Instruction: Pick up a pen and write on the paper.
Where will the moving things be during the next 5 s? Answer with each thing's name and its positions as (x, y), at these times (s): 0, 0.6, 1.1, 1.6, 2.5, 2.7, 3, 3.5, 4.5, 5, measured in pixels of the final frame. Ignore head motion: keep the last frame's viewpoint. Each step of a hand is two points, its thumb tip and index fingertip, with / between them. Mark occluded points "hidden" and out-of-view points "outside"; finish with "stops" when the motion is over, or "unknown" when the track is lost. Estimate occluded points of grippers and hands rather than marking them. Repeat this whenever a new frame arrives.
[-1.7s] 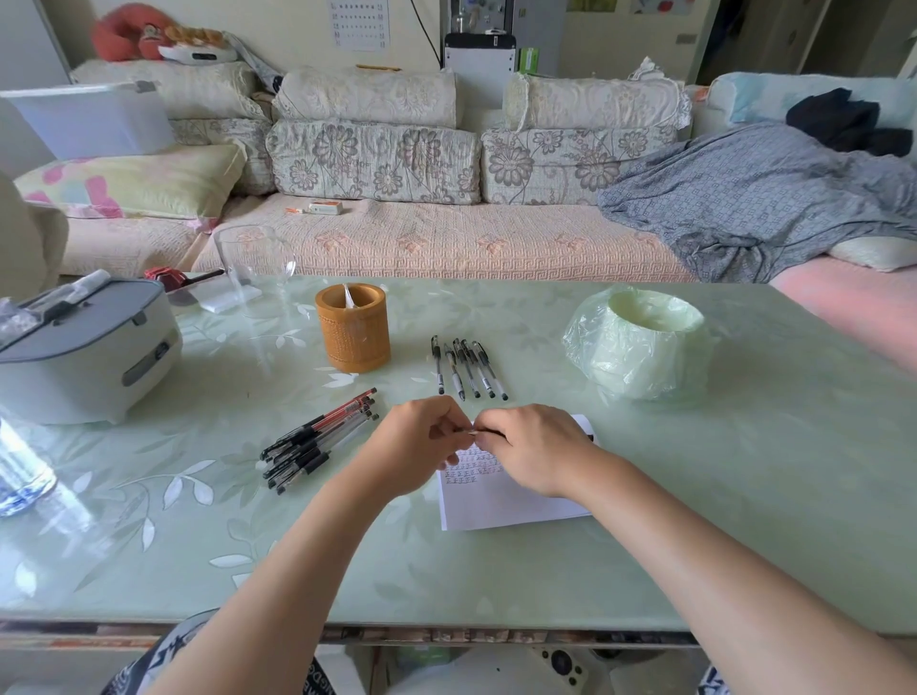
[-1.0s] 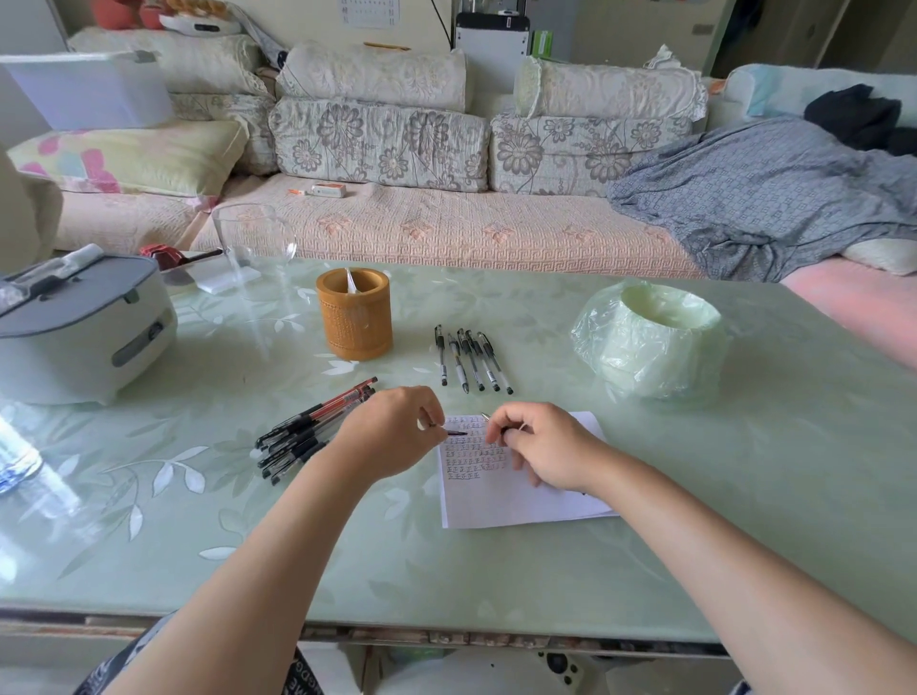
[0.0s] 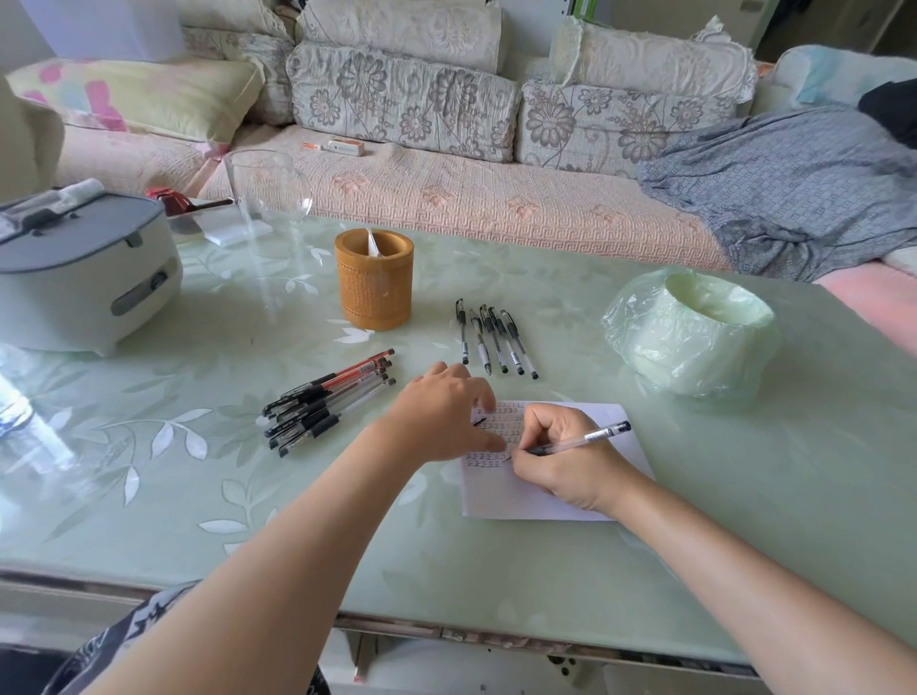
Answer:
black gel pen: (570, 443) (568, 449) (571, 449) (572, 448) (569, 452) (586, 431) (574, 405) (557, 416) (569, 408) (566, 423)
left hand: (508, 444)/(493, 405) (511, 449)/(494, 404) (510, 449)/(493, 404) (511, 450)/(492, 404) (509, 448)/(492, 403) (507, 446)/(492, 404) (471, 431)/(461, 403) (469, 416)/(462, 401) (528, 441)/(506, 438) (517, 450)/(502, 447)
right hand: (515, 456)/(534, 452) (514, 460)/(536, 458) (519, 464)/(539, 461) (518, 462)/(539, 458) (519, 466)/(540, 459) (523, 444)/(542, 442) (529, 410)/(512, 395) (547, 381)/(528, 365) (486, 442)/(546, 439) (487, 439)/(542, 446)

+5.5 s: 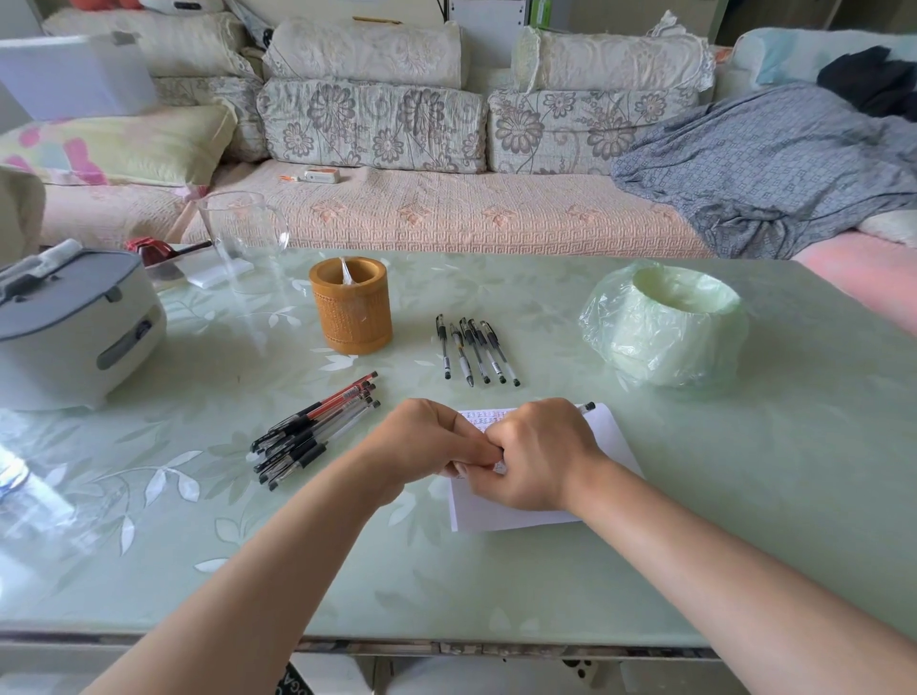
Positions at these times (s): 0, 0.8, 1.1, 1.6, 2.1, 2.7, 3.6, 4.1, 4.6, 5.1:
black gel pen: (542, 434) (525, 427) (460, 400) (515, 344) (511, 347) (515, 355) stops
black gel pen: hidden hidden hidden hidden (392, 391) (448, 393) (496, 423) (520, 440) (540, 426) (534, 428)
pen cap with black clip: hidden hidden (412, 383) (504, 321) (502, 332) stops
pen cap with black clip: hidden hidden hidden hidden hidden hidden (451, 424) (478, 443) (482, 422) (458, 432)
left hand: (499, 464)/(485, 459) (483, 447)/(471, 440) (432, 385)/(429, 380) (354, 408)/(360, 399) (392, 381)/(393, 389) (447, 397)/(444, 374) (460, 436)/(467, 423) (468, 432)/(468, 448) (479, 427)/(483, 426) (450, 426)/(452, 420)
right hand: (475, 458)/(519, 458) (453, 454)/(478, 424) (493, 411)/(477, 401) (522, 365)/(535, 382) (518, 362)/(539, 378) (458, 387)/(458, 399) (485, 429)/(471, 422) (500, 445)/(494, 434) (488, 423)/(490, 433) (521, 430)/(497, 416)

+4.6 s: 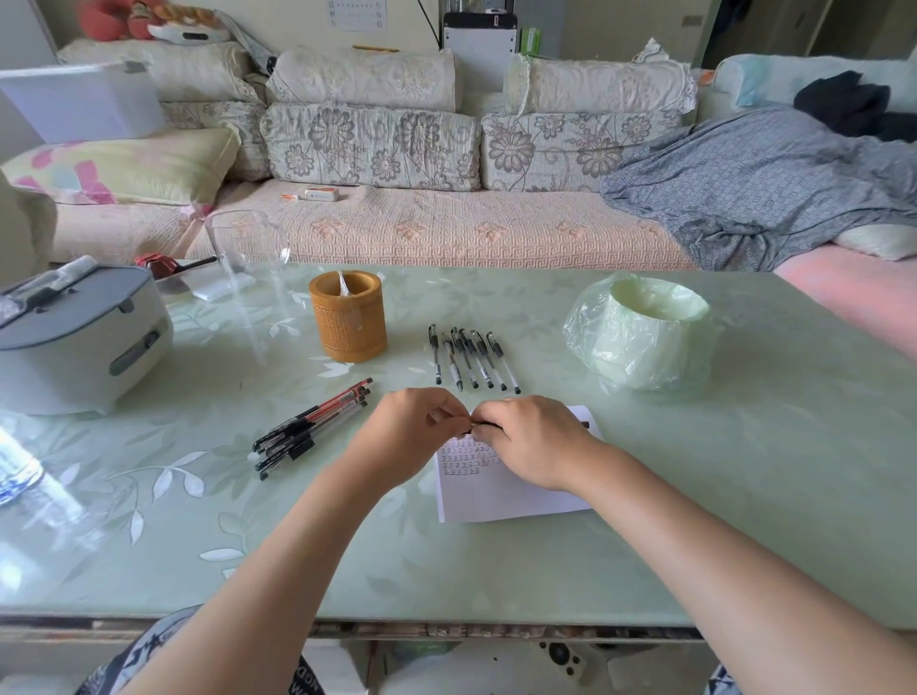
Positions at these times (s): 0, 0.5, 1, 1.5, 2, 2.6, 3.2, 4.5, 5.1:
black gel pen: (521, 424) (516, 426) (545, 416) (535, 415) (538, 435) (536, 440) (541, 432) (540, 442) (537, 448)
pen cap with black clip: (467, 421) (446, 431) (449, 440) (452, 440) (456, 442) (456, 442) (455, 441) hidden hidden
left hand: (465, 425)/(468, 424) (439, 426)/(441, 421) (460, 444)/(468, 423) (475, 451)/(469, 416) (480, 452)/(475, 419) (481, 453)/(475, 418) (481, 452)/(477, 419) (482, 456)/(481, 428) (481, 459)/(481, 428)
right hand: (473, 422)/(476, 432) (504, 429)/(482, 416) (495, 418)/(492, 430) (490, 446)/(500, 449) (491, 459)/(504, 454) (487, 461)/(503, 458) (489, 452)/(503, 448) (490, 458)/(510, 455) (487, 465)/(506, 463)

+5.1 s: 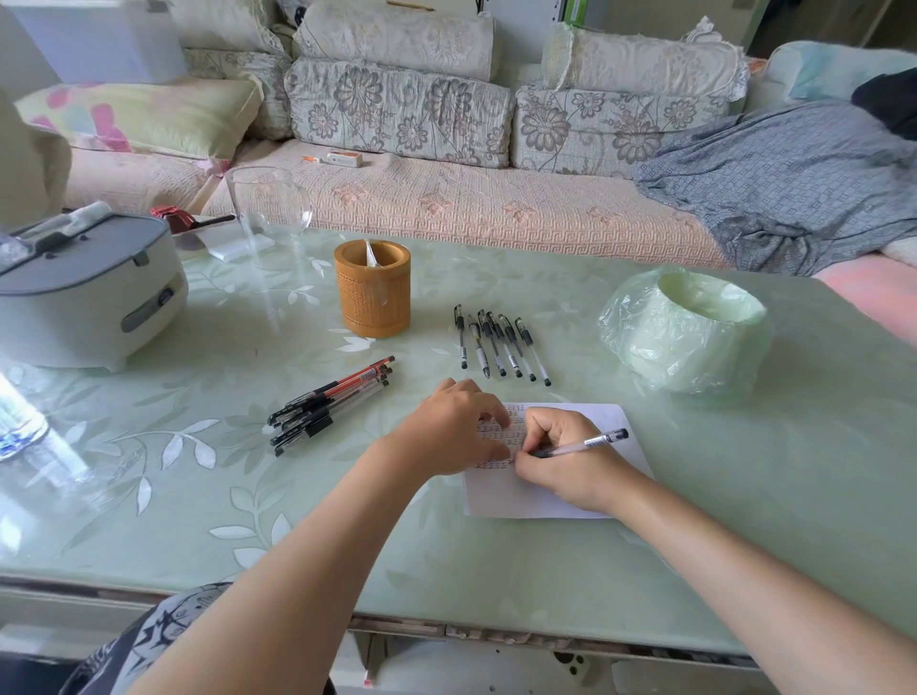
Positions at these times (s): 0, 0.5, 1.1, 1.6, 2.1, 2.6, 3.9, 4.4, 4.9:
black gel pen: (572, 447) (573, 444) (579, 439) (546, 433) (549, 409) (564, 427) (673, 284) (668, 291) (668, 291)
pen cap with black clip: hidden hidden hidden (466, 428) (487, 410) hidden (660, 268) (665, 286) (665, 286)
left hand: (509, 452)/(510, 419) (510, 452)/(511, 419) (503, 449)/(506, 413) (462, 424)/(468, 417) (481, 414)/(482, 402) (525, 451)/(507, 458) (592, 451)/(581, 403) (572, 424)/(563, 384) (376, 380)/(375, 367)
right hand: (515, 460)/(538, 460) (518, 459)/(539, 458) (522, 457)/(541, 453) (545, 409)/(509, 384) (532, 408)/(514, 400) (492, 462)/(540, 453) (693, 292)/(679, 278) (622, 304)/(600, 298) (434, 376)/(405, 373)

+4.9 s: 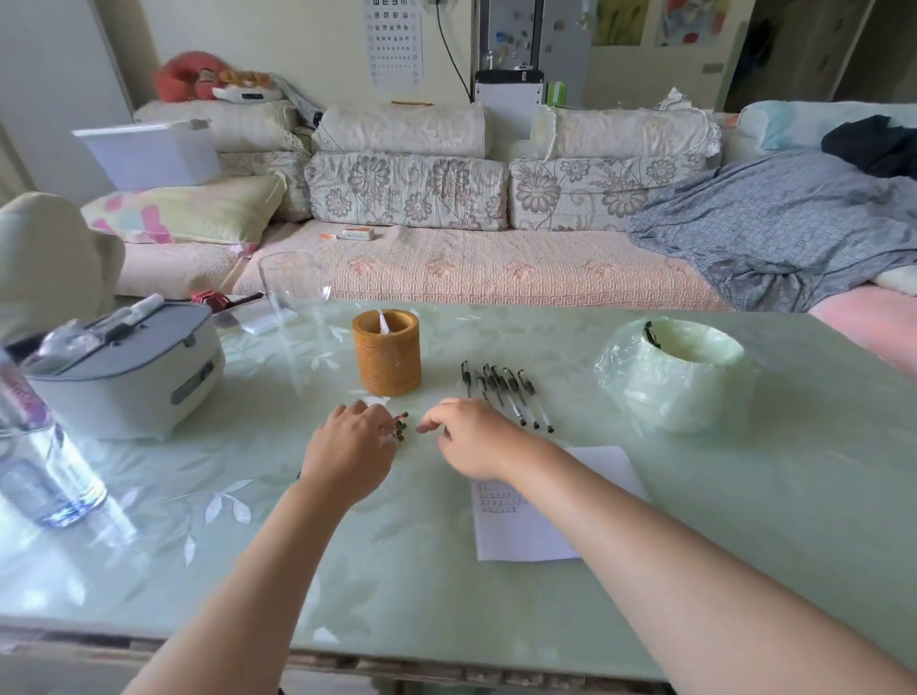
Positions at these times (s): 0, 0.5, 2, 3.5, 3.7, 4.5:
black gel pen: hidden hidden (485, 445) (579, 466) (579, 477) (578, 487)
left hand: (392, 436)/(391, 424) (361, 471)/(364, 456) (475, 440)/(468, 439) (515, 493)/(510, 469) stops
right hand: (443, 429)/(417, 428) (393, 460)/(375, 444) (468, 447)/(479, 465) (536, 498)/(540, 491) (529, 499)/(542, 495) (529, 504)/(544, 502)

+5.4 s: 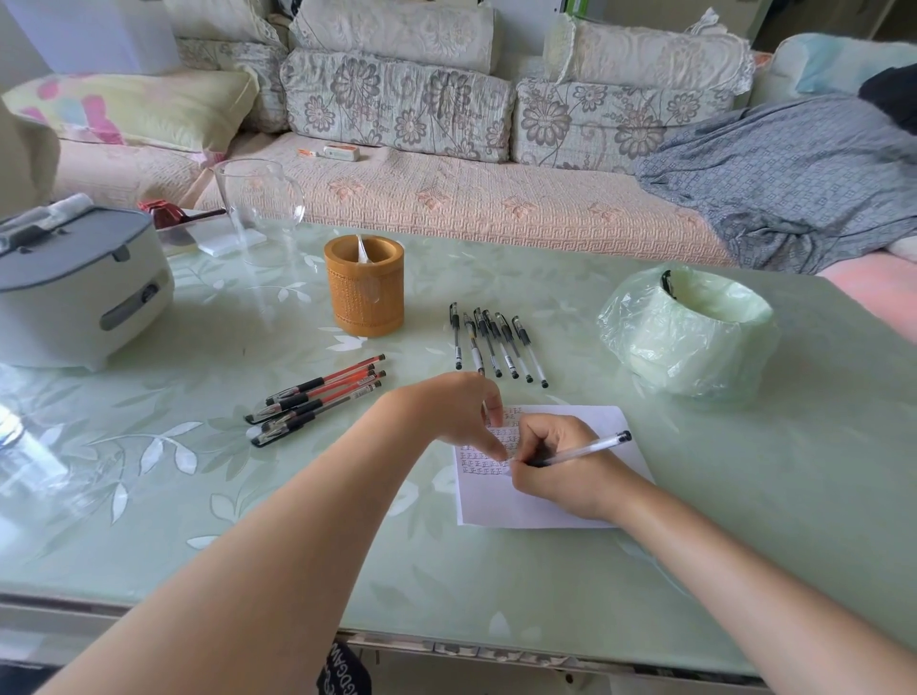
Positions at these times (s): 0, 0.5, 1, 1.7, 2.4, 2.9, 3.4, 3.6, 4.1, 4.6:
black gel pen: (577, 451) (576, 421) (564, 431) (570, 425) (577, 417) (696, 237) (671, 284) hidden hidden hidden
pen cap with black clip: hidden (469, 436) (490, 427) (514, 438) (549, 402) (683, 207) (668, 281) hidden hidden hidden
left hand: (509, 456)/(498, 422) (463, 437)/(472, 409) (474, 417)/(477, 422) (521, 429)/(508, 444) (553, 391)/(545, 423) (543, 439)/(538, 405) (541, 437)/(540, 399) (529, 427)/(530, 391) (340, 391)/(342, 377) (318, 424)/(325, 411)
right hand: (518, 472)/(534, 468) (523, 432)/(511, 422) (557, 398)/(539, 376) (530, 434)/(531, 433) (546, 417)/(563, 418) (688, 243)/(685, 216) (691, 285)/(669, 272) (624, 280)/(601, 271) (380, 375)/(363, 378) (358, 408)/(343, 412)

